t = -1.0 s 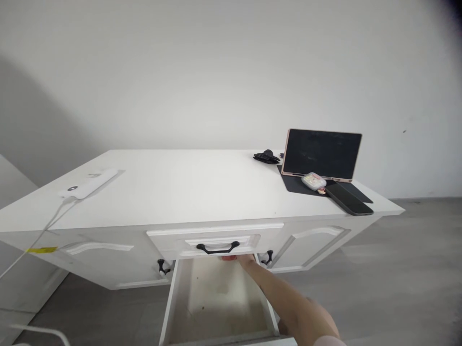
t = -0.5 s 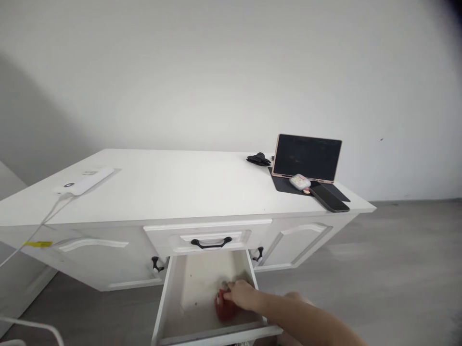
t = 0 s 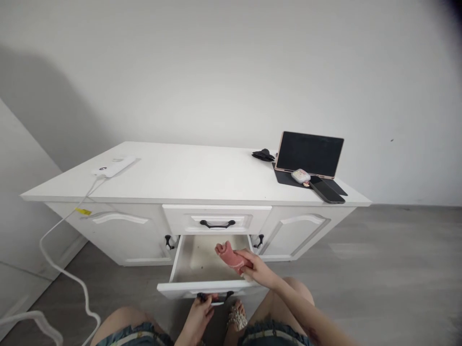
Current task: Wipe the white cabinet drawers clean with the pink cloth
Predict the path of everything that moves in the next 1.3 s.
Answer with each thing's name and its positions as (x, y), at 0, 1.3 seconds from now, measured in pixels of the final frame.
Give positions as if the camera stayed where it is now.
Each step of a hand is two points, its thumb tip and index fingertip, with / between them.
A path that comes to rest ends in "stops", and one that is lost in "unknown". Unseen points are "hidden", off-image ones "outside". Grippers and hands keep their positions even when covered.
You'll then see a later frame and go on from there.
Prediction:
pink cloth: (232, 258) (209, 269)
white drawer with black handle and stained bottom: (212, 272) (215, 256)
left hand: (214, 295)/(210, 295) (213, 275)/(209, 275)
right hand: (242, 268)/(232, 253) (212, 279)/(206, 272)

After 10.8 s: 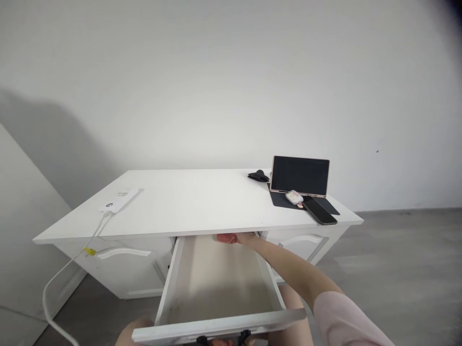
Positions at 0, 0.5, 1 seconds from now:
pink cloth: hidden (240, 300) (257, 287)
white drawer with black handle: hidden (218, 292) (215, 280)

